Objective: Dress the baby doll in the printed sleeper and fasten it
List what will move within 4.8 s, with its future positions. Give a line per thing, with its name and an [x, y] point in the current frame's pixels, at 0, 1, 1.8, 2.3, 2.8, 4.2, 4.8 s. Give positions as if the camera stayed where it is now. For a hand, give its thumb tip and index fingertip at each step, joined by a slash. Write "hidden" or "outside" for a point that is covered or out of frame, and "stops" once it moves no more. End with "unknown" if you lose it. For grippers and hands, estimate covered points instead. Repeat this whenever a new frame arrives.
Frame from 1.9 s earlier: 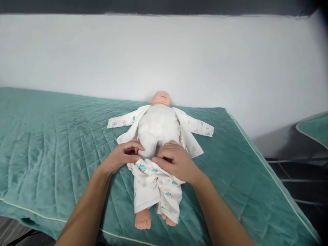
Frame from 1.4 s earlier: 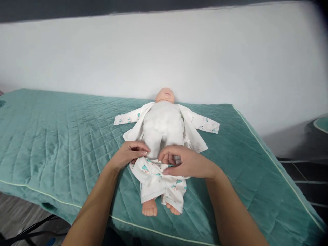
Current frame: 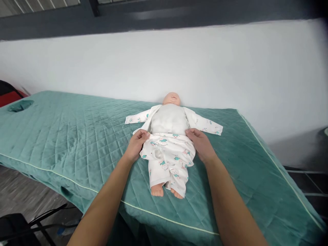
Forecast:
left hand: [150, 132]/[147, 136] [153, 143]/[153, 137] [149, 127]/[153, 125] [152, 131]/[152, 129] [155, 142]/[157, 136] [155, 139]/[154, 134] [153, 138]/[150, 132]
right hand: [186, 131]/[188, 134] [191, 133]/[196, 139] [188, 136]/[187, 135] [187, 134]/[185, 135] [183, 136]/[184, 134] [184, 134]/[185, 132] [185, 134]/[187, 131]

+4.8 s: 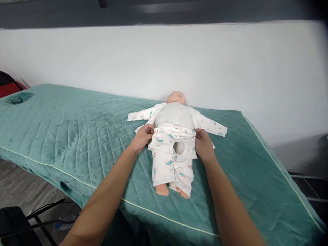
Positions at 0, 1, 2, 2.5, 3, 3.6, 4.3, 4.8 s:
left hand: [157, 137]/[155, 131] [164, 128]/[166, 122] [156, 124]/[159, 121] [166, 132]/[163, 129] [166, 122]/[162, 125] [168, 111]/[163, 115] [165, 118]/[162, 118] [166, 116]/[163, 116]
right hand: [190, 134]/[192, 132] [187, 131]/[190, 127] [192, 133]/[193, 130] [184, 137]/[189, 137] [184, 131]/[188, 134] [184, 116]/[188, 120] [184, 119]/[188, 121] [185, 118]/[187, 123]

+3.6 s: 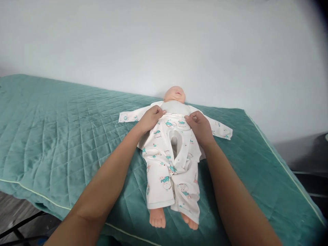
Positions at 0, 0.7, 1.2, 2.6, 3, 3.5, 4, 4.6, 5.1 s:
white printed baby pants: [173, 164] [172, 165] [172, 164] [172, 163] [173, 159] stops
white printed baby shirt: [198, 113] [198, 113] [198, 113] [198, 113] [198, 113] [198, 113] [198, 113] [198, 113] [206, 117]
left hand: [167, 110]/[160, 116] [164, 120]/[160, 119] [164, 117]/[161, 117] [165, 111]/[163, 111] [164, 106]/[162, 107] [159, 113]/[161, 107] [158, 119]/[166, 108] [153, 119]/[156, 116] [141, 122]/[144, 118]
right hand: [185, 117]/[190, 122] [187, 121]/[190, 124] [188, 120]/[190, 125] [184, 114]/[182, 117] [181, 104]/[182, 110] [188, 116]/[189, 116] [193, 126]/[195, 124] [193, 123]/[188, 122] [192, 124]/[188, 119]

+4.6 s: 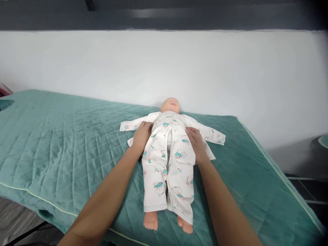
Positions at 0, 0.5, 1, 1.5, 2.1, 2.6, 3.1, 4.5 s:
left hand: [151, 127]/[154, 125] [140, 130]/[143, 127] [145, 129]/[143, 124] [143, 130]/[141, 124] [127, 135]/[128, 126] [144, 146]/[146, 146] [142, 145]/[147, 144] [152, 143]/[156, 133]
right hand: [187, 130]/[183, 130] [186, 132]/[182, 127] [186, 131]/[185, 129] [185, 132]/[184, 128] [188, 135]/[189, 135] [191, 143]/[188, 142] [192, 161]/[183, 160] [183, 143]/[186, 144]

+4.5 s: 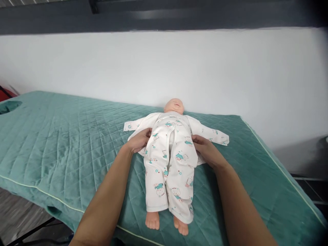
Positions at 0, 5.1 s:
right hand: [186, 143]/[189, 143] [185, 135]/[183, 129]

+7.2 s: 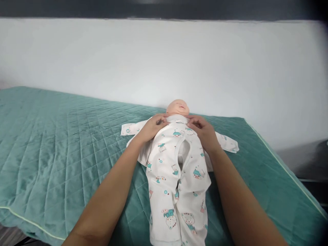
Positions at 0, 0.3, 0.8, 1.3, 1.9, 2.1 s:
white printed baby pants: [178, 178] [179, 176] [179, 169] [177, 173] stops
left hand: [170, 122]/[166, 125] [171, 124]/[166, 127] [168, 115]/[164, 118] unknown
right hand: [188, 123]/[190, 126] [187, 127]/[194, 134] [186, 117]/[191, 125] [189, 120]/[186, 120] [200, 141]/[195, 133] [204, 158]/[202, 145]

